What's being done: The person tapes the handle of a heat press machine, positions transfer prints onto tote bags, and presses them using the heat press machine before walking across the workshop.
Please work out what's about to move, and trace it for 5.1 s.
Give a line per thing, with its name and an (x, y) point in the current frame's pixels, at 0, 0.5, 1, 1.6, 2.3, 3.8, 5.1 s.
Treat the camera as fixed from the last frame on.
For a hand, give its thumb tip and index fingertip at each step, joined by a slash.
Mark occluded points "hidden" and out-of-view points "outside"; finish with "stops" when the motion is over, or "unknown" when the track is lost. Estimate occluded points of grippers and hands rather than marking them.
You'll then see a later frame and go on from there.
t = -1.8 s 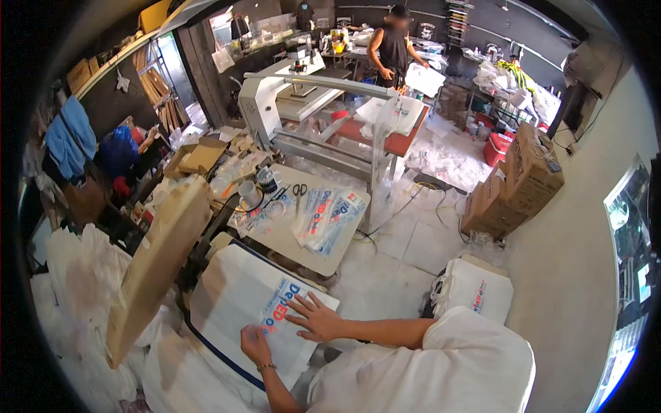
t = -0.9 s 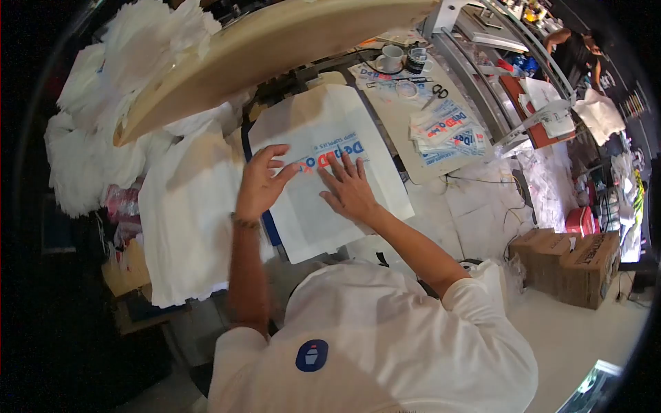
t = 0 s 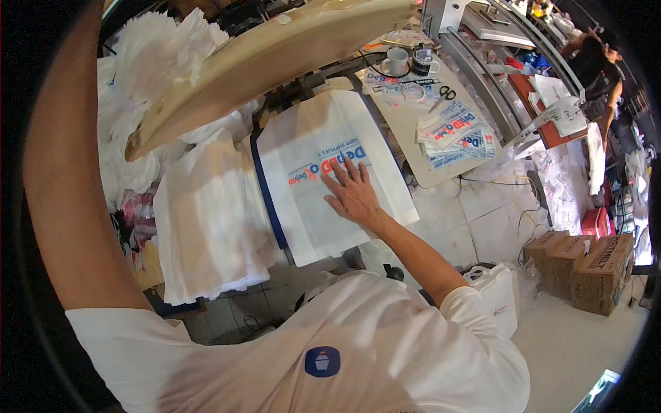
heat press upper platen with handle: hidden hidden (356, 191) (345, 190) (336, 182) (327, 203) hidden
right hand: (330, 195)/(327, 172) (332, 198)/(330, 178) (387, 297)/(394, 292) (340, 293)/(342, 269) (347, 282)/(345, 262) (341, 297)/(350, 272) unknown

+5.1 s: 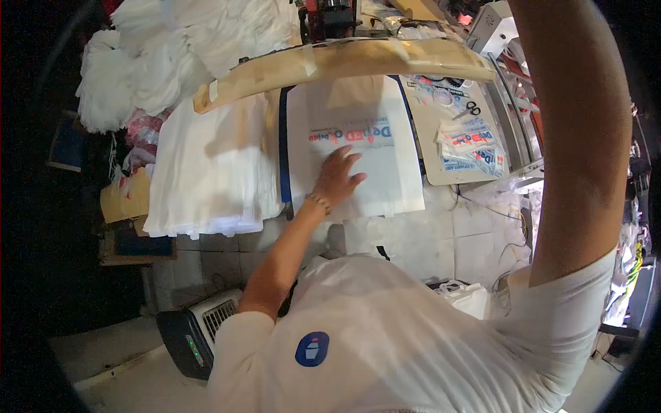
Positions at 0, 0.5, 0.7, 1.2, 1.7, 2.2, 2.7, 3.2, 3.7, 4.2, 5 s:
white tote bag: (353, 147) (353, 147) (353, 147) (353, 147) (353, 147) (349, 145) (346, 147) (377, 178) (449, 220) (492, 325) (457, 330)
clear logo transfer film: (349, 133) (349, 133) (349, 133) (352, 132) (353, 138) (417, 230) hidden hidden hidden hidden hidden

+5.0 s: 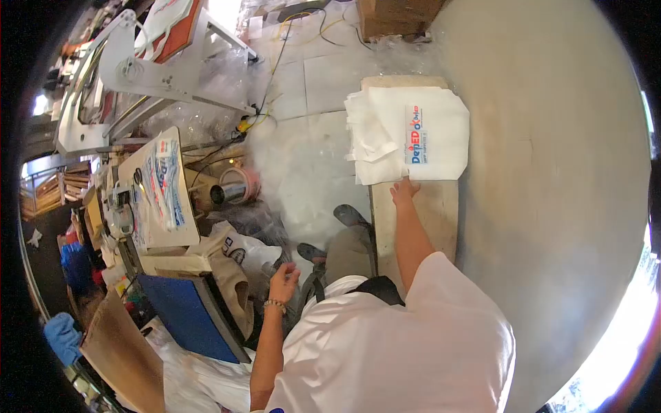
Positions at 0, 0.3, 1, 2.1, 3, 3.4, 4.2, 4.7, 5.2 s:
white tote bag: (411, 134) (410, 134) (411, 135) (336, 199) stops
white tote bag: (207, 384) (207, 384) (207, 384) (207, 384) (207, 384) (218, 402) outside (186, 378) (200, 314)
clear logo transfer film: hidden hidden hidden (131, 265) (134, 242) (140, 230) (135, 231) (141, 218) (129, 283)
left hand: (296, 269)/(293, 263) (308, 274)/(304, 269) (304, 281)/(301, 278) (199, 393)/(202, 394) outside outside outside (194, 402)/(181, 404) (210, 346)/(206, 351)
right hand: (404, 169)/(415, 175) (402, 155)/(397, 152) (371, 175)/(370, 173) (327, 207)/(334, 208) (170, 209)/(157, 208) (165, 200)/(162, 201) (135, 196)/(136, 191) (152, 202)/(150, 178) (141, 268)/(135, 266)

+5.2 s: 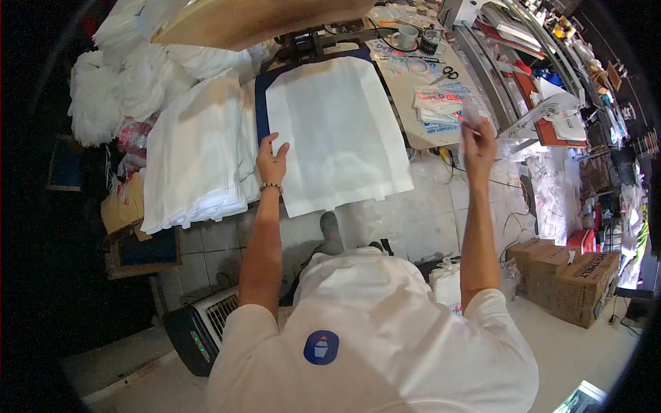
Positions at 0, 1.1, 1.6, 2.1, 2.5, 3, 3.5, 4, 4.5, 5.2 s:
heat press upper platen with handle: (263, 19) (263, 19) (268, 13) (283, 22) (296, 29) (330, 118) (327, 116) stops
white tote bag: (336, 136) (331, 128) (329, 126) (365, 155) (393, 180) stops
clear logo transfer film: (472, 116) (331, 115) (327, 116) (327, 116) (327, 116) hidden hidden hidden hidden hidden
left hand: (287, 140)/(276, 131) outside outside unknown
right hand: (465, 125)/(467, 117) (323, 134)/(332, 111) (368, 114)/(380, 99) unknown

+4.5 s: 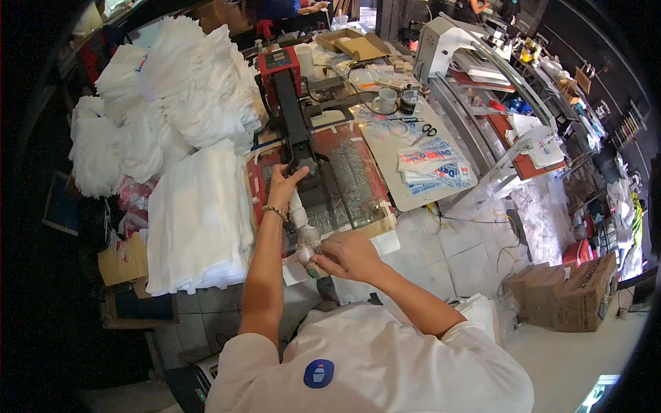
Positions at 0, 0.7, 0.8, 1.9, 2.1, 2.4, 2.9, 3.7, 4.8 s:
heat press upper platen with handle: (320, 188) (319, 189) (320, 191) (351, 195) (355, 191) (346, 188) (349, 192) (434, 112) hidden
left hand: (306, 165)/(292, 164) (306, 163)/(290, 162) (306, 164)/(291, 163) (298, 157)/(291, 155) (295, 159)/(282, 157) (302, 164)/(283, 161) (296, 155)/(280, 155) (452, 41)/(431, 11) (602, 148)/(602, 148)
right hand: (318, 257)/(333, 255) (312, 261)/(331, 257) (310, 263)/(330, 257) (322, 279)/(331, 259) (321, 280)/(331, 259) (316, 279)/(330, 262) (313, 280)/(334, 264) (490, 241)/(489, 245) (527, 283)/(524, 284)

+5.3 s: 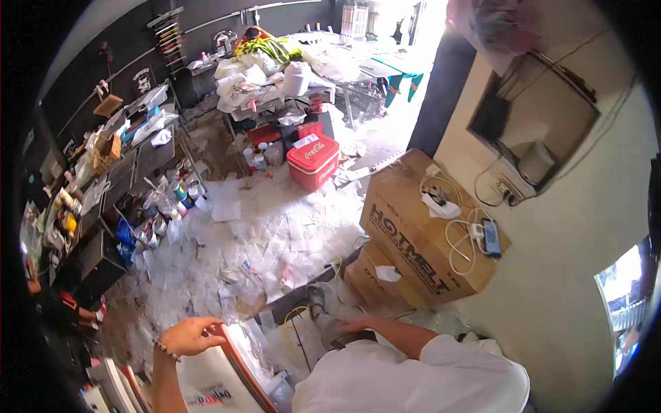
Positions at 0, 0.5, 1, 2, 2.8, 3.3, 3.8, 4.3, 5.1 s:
clear logo transfer film: (330, 328) (302, 258) (340, 205) (385, 142) (412, 106) (432, 93) (443, 86) (444, 80) (461, 94)
left hand: (223, 341)/(219, 323) (241, 261)/(242, 261) (264, 213)/(263, 214) (332, 143)/(331, 145) (400, 91)/(399, 93) (414, 84)/(414, 86) (436, 77)/(436, 79) (442, 70)/(442, 71) (444, 71)/(443, 72)
right hand: (339, 328)/(337, 324) (311, 252)/(316, 257) (325, 203)/(330, 209) (391, 139)/(393, 146) (414, 103)/(414, 109) (436, 92)/(437, 97) (445, 85)/(446, 89) (449, 80)/(450, 83) (463, 93)/(463, 96)

